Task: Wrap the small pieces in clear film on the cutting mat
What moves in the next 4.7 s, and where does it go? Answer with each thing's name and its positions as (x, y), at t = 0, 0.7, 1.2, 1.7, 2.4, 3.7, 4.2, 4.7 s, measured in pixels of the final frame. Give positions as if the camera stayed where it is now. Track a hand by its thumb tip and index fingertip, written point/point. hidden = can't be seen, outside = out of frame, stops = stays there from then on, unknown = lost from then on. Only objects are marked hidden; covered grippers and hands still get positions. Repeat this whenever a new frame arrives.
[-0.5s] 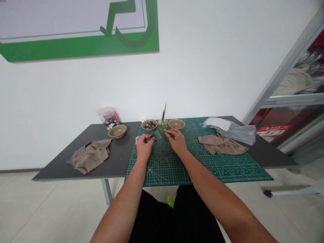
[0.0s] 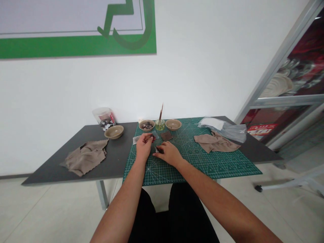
small dark piece: (152, 137) (158, 144) (159, 150) hidden hidden hidden hidden hidden
left hand: (152, 137)/(151, 134) (159, 146)/(161, 142) (158, 151)/(161, 149) (157, 150)/(161, 150) (160, 151)/(162, 147) (155, 151)/(159, 148) stops
right hand: (152, 156)/(156, 149) (161, 145)/(158, 143) (162, 152)/(161, 152) (162, 151)/(162, 152) (164, 150)/(164, 150) (160, 152)/(160, 152) (158, 154)/(158, 154) (161, 155)/(159, 154)

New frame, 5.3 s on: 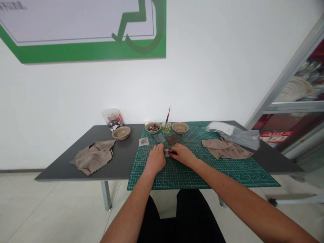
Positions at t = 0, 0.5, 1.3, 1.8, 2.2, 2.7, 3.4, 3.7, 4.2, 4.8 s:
small dark piece: hidden hidden hidden hidden hidden hidden (163, 151) (158, 145) (154, 143) (158, 146)
folded gray film strip: (167, 153) (167, 152) (167, 152) (166, 152) (166, 151) (166, 152) (166, 153) (164, 153) (167, 145) (174, 145)
left hand: (161, 154)/(165, 150) (162, 153)/(165, 151) (161, 154)/(165, 152) (162, 153)/(165, 152) (162, 153)/(165, 152) (162, 154)/(166, 151) (164, 152)/(165, 150) (159, 146)/(158, 144) (156, 145)/(154, 143) (160, 147)/(157, 144)
right hand: (170, 155)/(169, 155) (170, 155)/(169, 155) (169, 154)/(169, 154) (167, 154)/(167, 155) (166, 157)/(166, 157) (168, 158)/(167, 158) (165, 155)/(165, 152) (163, 158)/(166, 147) (169, 151)/(171, 144) (174, 145)/(175, 145)

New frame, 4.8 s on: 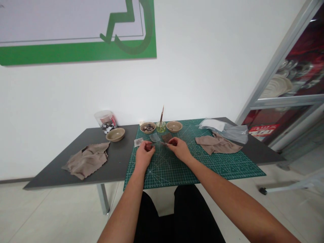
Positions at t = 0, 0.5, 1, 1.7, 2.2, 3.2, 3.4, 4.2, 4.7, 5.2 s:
small dark piece: (153, 145) (157, 149) (156, 149) (155, 146) (156, 147) (158, 147) (158, 148) (159, 149) stops
folded gray film strip: (169, 144) hidden hidden (179, 138) stops
brown-gray film square: (167, 137) (167, 137) (165, 138) (163, 141) (164, 145) (162, 145) (161, 145) (163, 146) stops
left hand: (154, 146)/(152, 144) (158, 152)/(158, 150) (158, 152)/(158, 150) (157, 149)/(156, 146) (157, 149)/(155, 145) (159, 150)/(158, 148) (159, 150)/(158, 148) (160, 151)/(159, 150) stops
right hand: (169, 143)/(169, 144) (170, 140)/(172, 139) (162, 140)/(164, 138) (164, 142)/(165, 143) (164, 147)/(163, 144) (160, 147)/(158, 148) (160, 148)/(158, 148) stops

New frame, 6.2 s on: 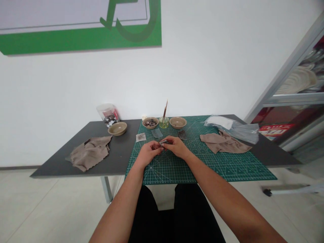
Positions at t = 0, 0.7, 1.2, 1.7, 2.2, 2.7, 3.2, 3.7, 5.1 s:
small dark piece: (162, 146) (158, 142) (159, 143) hidden hidden hidden (155, 140) (159, 142) hidden
brown-gray film square: (165, 142) (169, 137) (163, 142) (158, 140) (158, 140) (157, 140) (167, 139) (168, 139) (159, 139)
left hand: (164, 149)/(162, 148) (159, 144)/(159, 142) (159, 145)/(159, 144) (158, 144)/(157, 143) (158, 142)/(156, 143) (158, 143)/(156, 143) (156, 141)/(152, 140) (159, 144)/(156, 140) (158, 145)/(156, 147)
right hand: (162, 145)/(160, 144) (165, 139)/(166, 138) (161, 145)/(156, 141) (161, 146)/(154, 140) (160, 145)/(153, 139) (160, 146)/(154, 139) (164, 140)/(165, 138) (166, 140)/(165, 138) (160, 146)/(153, 138)

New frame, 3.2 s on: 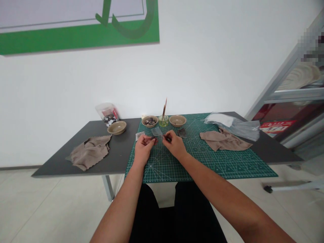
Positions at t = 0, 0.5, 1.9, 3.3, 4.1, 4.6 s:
brown-gray film square: (167, 138) (168, 138) (158, 137) (162, 145) stops
left hand: (155, 140)/(151, 139) (159, 143)/(156, 139) (157, 143)/(155, 145) (154, 139)/(151, 135) (159, 144)/(159, 143) (161, 148)/(166, 147)
right hand: (164, 138)/(164, 136) (165, 138)/(164, 136) (159, 144)/(153, 136) (160, 144)/(161, 138) (160, 146)/(159, 143) (165, 150)/(164, 150)

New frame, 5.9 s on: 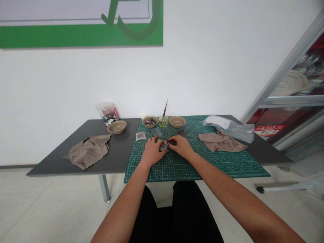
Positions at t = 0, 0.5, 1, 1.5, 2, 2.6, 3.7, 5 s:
left hand: (167, 151)/(165, 144) (163, 149)/(165, 144) (162, 148)/(165, 144) (162, 149)/(165, 145) (162, 149)/(164, 145) (162, 149)/(164, 146) (158, 147)/(157, 135) (154, 140)/(153, 140)
right hand: (169, 144)/(168, 142) (168, 149)/(166, 148) (167, 150)/(164, 148) (167, 149)/(165, 148) (166, 149)/(164, 147) (166, 149)/(164, 149) (162, 150)/(160, 150) (159, 149)/(160, 139)

